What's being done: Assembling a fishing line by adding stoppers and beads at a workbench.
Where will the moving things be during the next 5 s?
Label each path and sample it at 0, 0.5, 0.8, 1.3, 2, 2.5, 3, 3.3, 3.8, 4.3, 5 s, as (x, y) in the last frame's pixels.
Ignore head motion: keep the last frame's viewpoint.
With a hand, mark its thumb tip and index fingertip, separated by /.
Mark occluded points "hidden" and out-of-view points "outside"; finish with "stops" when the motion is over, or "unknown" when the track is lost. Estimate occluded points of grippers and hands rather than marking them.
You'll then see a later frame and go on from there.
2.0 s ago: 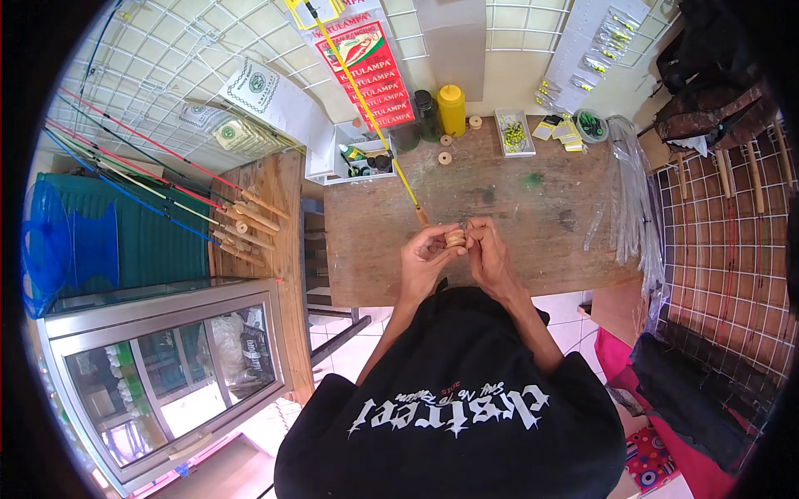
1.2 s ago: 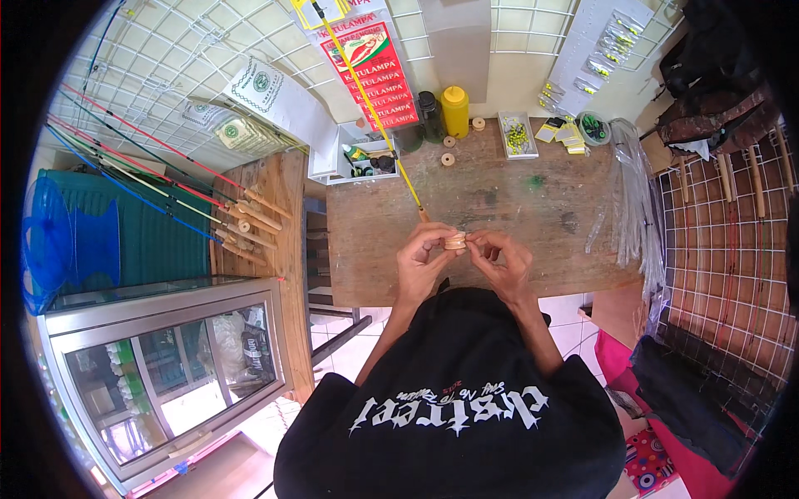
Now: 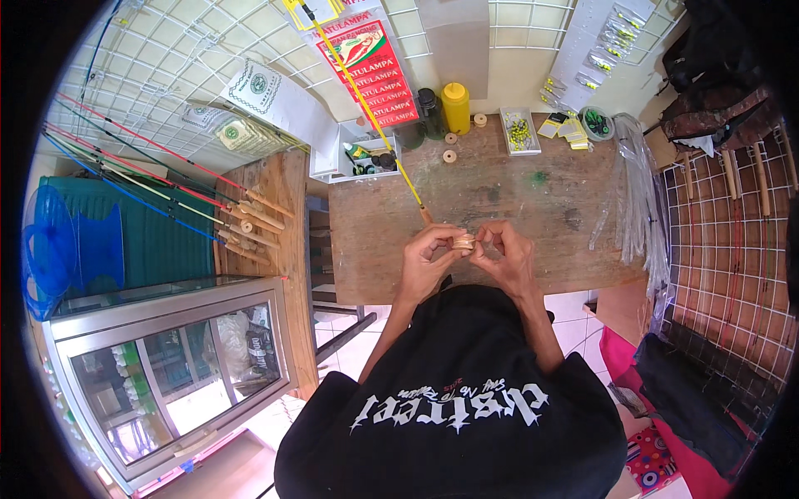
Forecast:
small wooden spool of fishing line: (463, 242) (462, 243) (459, 241) (454, 239) (458, 245) (462, 253) (450, 253) (444, 248) (456, 257) (450, 253) (458, 252)
left hand: (461, 253)/(460, 231) (464, 254)/(459, 230) (461, 252)/(457, 230) (456, 252)/(451, 229) (462, 256)/(461, 233) (463, 265)/(462, 241) (448, 258)/(452, 243) (449, 253)/(449, 233) (454, 252)/(461, 242) (455, 260)/(444, 238) (459, 265)/(447, 243)
right hand: (476, 247)/(487, 234) (477, 248)/(489, 236) (474, 248)/(480, 235) (482, 238)/(489, 231) (476, 252)/(482, 245) (480, 249)/(482, 240) (476, 244)/(471, 252) (475, 250)/(471, 258) (493, 228)/(493, 241) (514, 225)/(519, 206) (465, 258)/(461, 238)

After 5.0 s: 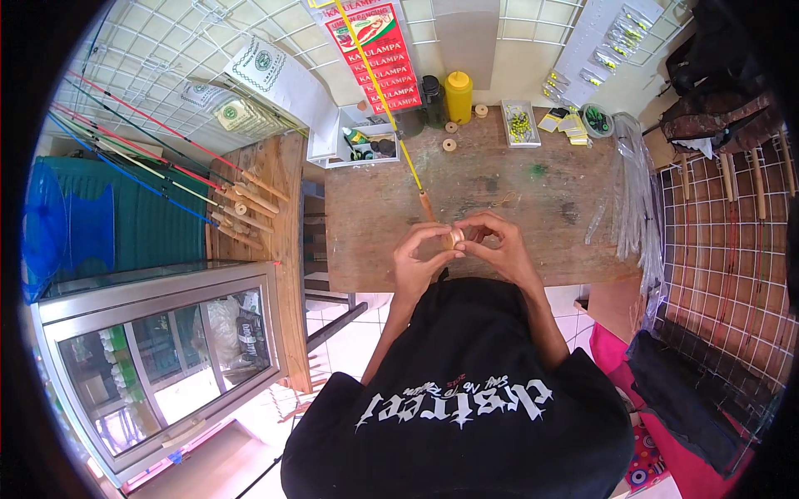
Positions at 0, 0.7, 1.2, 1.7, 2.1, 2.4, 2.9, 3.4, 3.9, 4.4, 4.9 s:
small wooden spool of fishing line: (456, 240) (468, 230) (474, 227) (496, 221) (522, 211) (509, 211) (473, 229) (510, 214) (565, 201) (571, 209) (541, 208)
left hand: (456, 252)/(445, 230) (429, 243)/(427, 232) (385, 226)/(379, 218) (323, 225)/(317, 221) (280, 248)/(274, 245) (318, 237)/(305, 229) (468, 243)/(470, 214) (364, 213)/(364, 219) (263, 247)/(271, 253) (236, 273)/(246, 278) (270, 236)/(278, 243)
right hand: (463, 246)/(459, 226) (468, 246)/(469, 219) (473, 242)/(474, 217) (495, 233)/(494, 210) (519, 222)/(521, 200) (507, 222)/(512, 198) (476, 245)/(475, 216) (510, 227)/(512, 204) (562, 207)/(565, 196) (580, 205)/(571, 202) (537, 208)/(544, 198)

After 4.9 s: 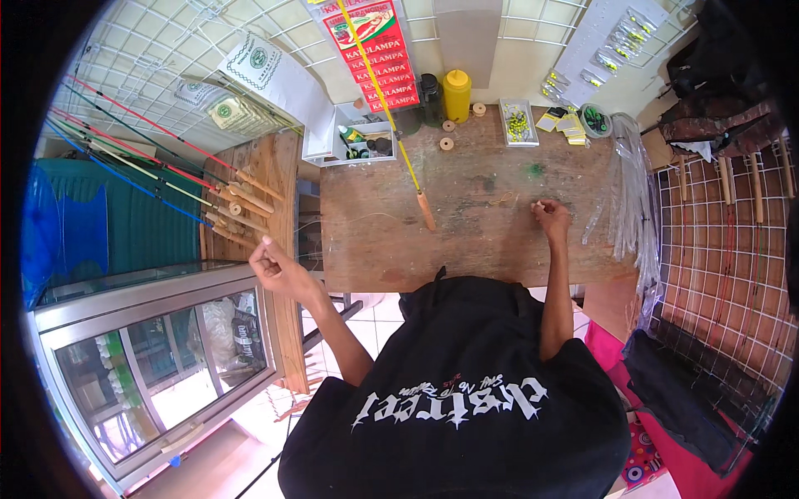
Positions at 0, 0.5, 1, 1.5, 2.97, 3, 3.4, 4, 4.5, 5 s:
left hand: (265, 239)/(273, 245) (301, 223)/(304, 229) (263, 245)/(269, 249) (390, 237)/(386, 243) (341, 245)/(338, 250) (349, 243)/(345, 247) (421, 251)/(415, 246) (409, 233)/(405, 230) (406, 229)/(404, 226) (393, 218)/(394, 214)
right hand: (533, 207)/(540, 197) (550, 203)/(554, 189) (524, 201)/(528, 190) (486, 217)/(477, 200) (617, 201)/(615, 186) (608, 204)/(605, 184) (426, 244)/(427, 244) (428, 233)/(428, 218) (427, 230)/(426, 224) (428, 149)/(430, 144)

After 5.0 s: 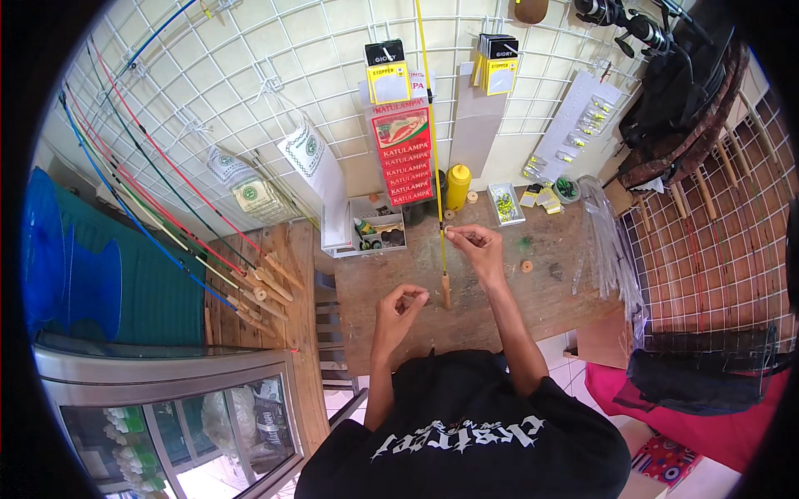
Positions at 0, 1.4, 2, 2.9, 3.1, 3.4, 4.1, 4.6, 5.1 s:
yellow fishing rod with wooden handle: (437, 167) (437, 167) (437, 167) (437, 167) (437, 167) (437, 167) (421, 170) stops
left hand: (424, 296)/(423, 293) (435, 290)/(428, 273) (405, 243)/(403, 252) (433, 241)/(432, 230) (431, 243)/(432, 232) (430, 246)/(431, 237) (431, 249)/(432, 240) stops
right hand: (450, 234)/(449, 230) (443, 225)/(441, 222) (435, 225)/(434, 219) (433, 230)/(434, 228) (435, 232)/(435, 225) (435, 239)/(434, 233) (436, 245)/(439, 230) (435, 243)/(432, 235) (440, 235)/(437, 230)

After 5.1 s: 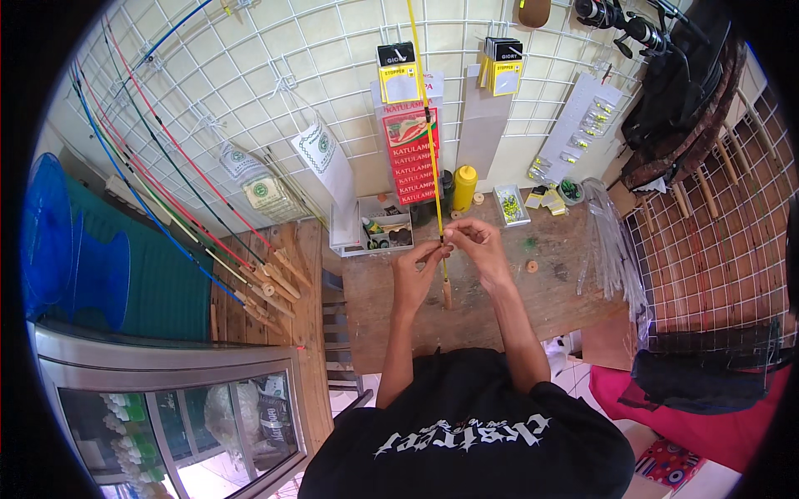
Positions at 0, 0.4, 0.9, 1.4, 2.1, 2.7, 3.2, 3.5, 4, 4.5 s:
yellow fishing rod with wooden handle: (434, 166) (441, 156) (440, 143) (440, 133) (442, 129) (459, 119) (542, 170) (502, 232) (514, 245) (575, 218)
left hand: (442, 250)/(443, 243) (447, 251)/(446, 244) (449, 250)/(447, 243) (449, 250)/(446, 244) (449, 249)/(447, 244) (444, 250)/(441, 242) (412, 267)/(411, 254) (394, 290)/(396, 276) (395, 314)/(387, 296) (528, 244)/(529, 226)
right hand: (448, 233)/(445, 228) (451, 167)/(449, 156) (443, 139)/(445, 124) (445, 128)/(445, 114) (449, 108)/(449, 102) outside (659, 99)/(647, 87) (632, 172)/(621, 164) (593, 213)/(587, 207) (574, 214)/(569, 213)

